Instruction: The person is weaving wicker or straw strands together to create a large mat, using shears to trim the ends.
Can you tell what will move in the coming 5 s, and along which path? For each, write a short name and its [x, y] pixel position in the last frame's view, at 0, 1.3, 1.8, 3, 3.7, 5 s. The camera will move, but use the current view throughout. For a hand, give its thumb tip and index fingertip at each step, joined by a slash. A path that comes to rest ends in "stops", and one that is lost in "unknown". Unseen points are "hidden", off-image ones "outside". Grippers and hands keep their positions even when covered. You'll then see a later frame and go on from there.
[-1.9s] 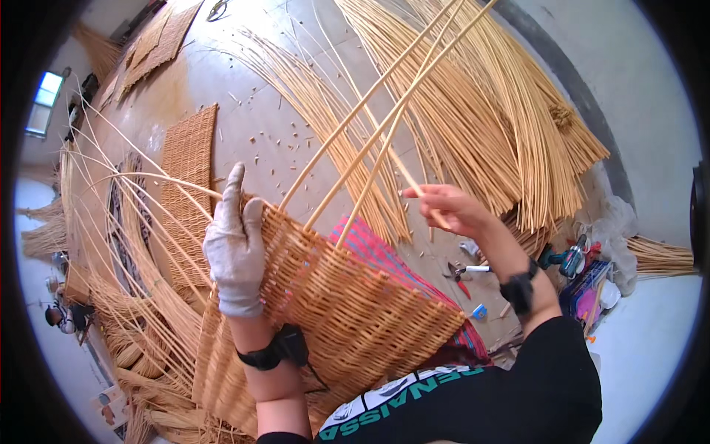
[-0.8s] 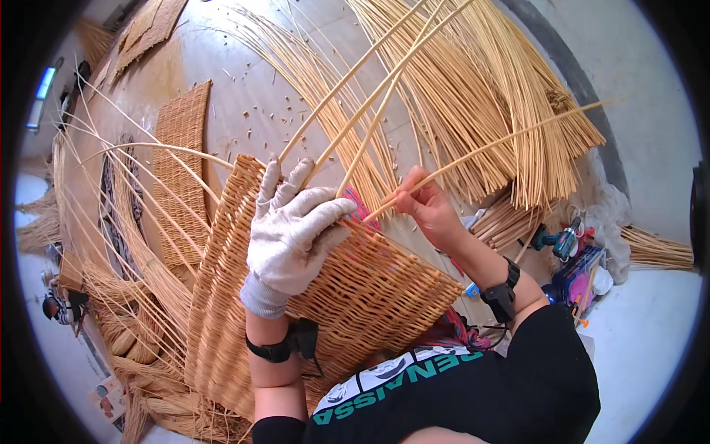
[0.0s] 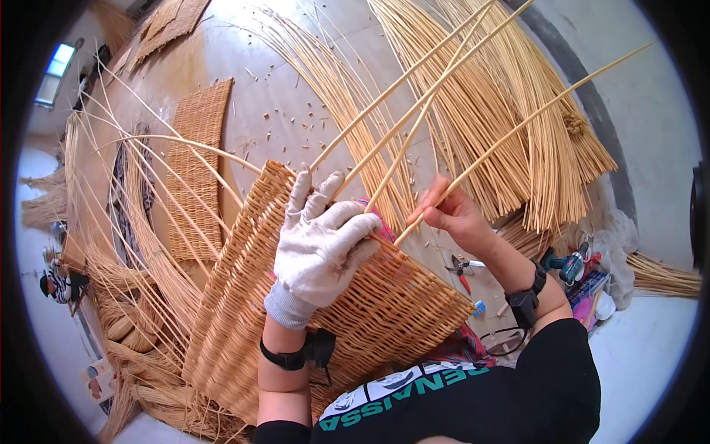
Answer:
large woven wicker mat with protruding stakes: [316, 302] [300, 307] [297, 317] [315, 299] [314, 291] [262, 313]
long single wicker rod: [516, 130] [504, 123] [541, 222] [537, 132] [507, 137] hidden
left hand: [375, 243]/[377, 222] [379, 231]/[376, 226] [383, 234]/[379, 223] [421, 290]/[435, 271] [422, 284]/[435, 273] [437, 266]/[435, 262]
right hand: [426, 213]/[431, 206] [404, 248]/[405, 241] [413, 237]/[426, 239] [460, 285]/[460, 286] [467, 286]/[450, 284] [465, 288]/[460, 264]

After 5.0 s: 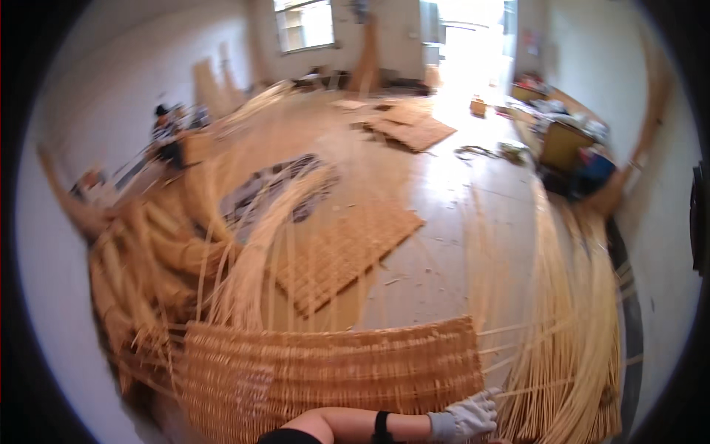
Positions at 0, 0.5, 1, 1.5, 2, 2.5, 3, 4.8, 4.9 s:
large woven wicker mat with protruding stakes: [333, 377] [339, 383] [333, 387] [329, 394] [320, 399] [344, 394] [307, 402] [335, 399] [335, 398]
long single wicker rod: hidden [588, 372] [564, 379] [539, 389] [528, 401] [534, 399] [539, 398] [525, 318] [539, 322]
left hand: [481, 431]/[482, 428] [482, 424]/[483, 420] [508, 424]/[504, 418] [424, 338]/[418, 319] [353, 335]/[339, 333] [401, 343]/[389, 339] [338, 341]/[323, 338] [254, 344]/[250, 345] [254, 345]/[250, 345]
right hand: outside/[491, 439] outside/[483, 428] [484, 442]/[514, 413] [480, 432]/[504, 418] [477, 425]/[499, 413] [482, 433]/[504, 422] [475, 421]/[496, 408] [418, 413]/[442, 394] [418, 419]/[444, 399]

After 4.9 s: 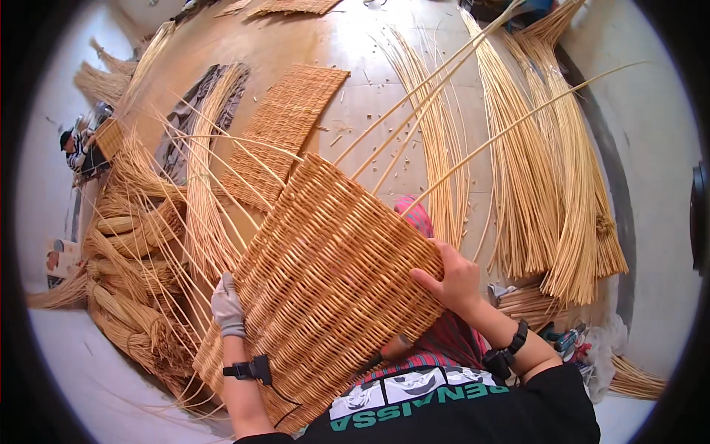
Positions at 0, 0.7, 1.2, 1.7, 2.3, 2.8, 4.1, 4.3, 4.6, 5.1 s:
large woven wicker mat with protruding stakes: [322, 283] [278, 325] [276, 322] [272, 314] [278, 320] [469, 277] [466, 265] [423, 273] [350, 305] [363, 385]
long single wicker rod: [505, 131] [488, 139] [486, 127] [488, 129] [487, 132] [557, 176] [501, 194] [556, 166] [627, 125] hidden
left hand: [227, 271]/[228, 274] [237, 264]/[241, 270] [273, 240]/[260, 222] [420, 247]/[418, 209] [421, 248]/[416, 212] [397, 250]/[404, 222] [394, 236]/[405, 224] [394, 242]/[400, 230] [355, 263]/[375, 247] [149, 436]/[148, 425]
right hand: [413, 271]/[431, 239] [415, 264]/[432, 234] [413, 255]/[423, 223] [413, 257]/[428, 226] [419, 263]/[434, 228] [470, 306]/[473, 301] [464, 326]/[453, 315] [402, 351]/[381, 349] [404, 289]/[392, 270] [544, 390]/[672, 296]

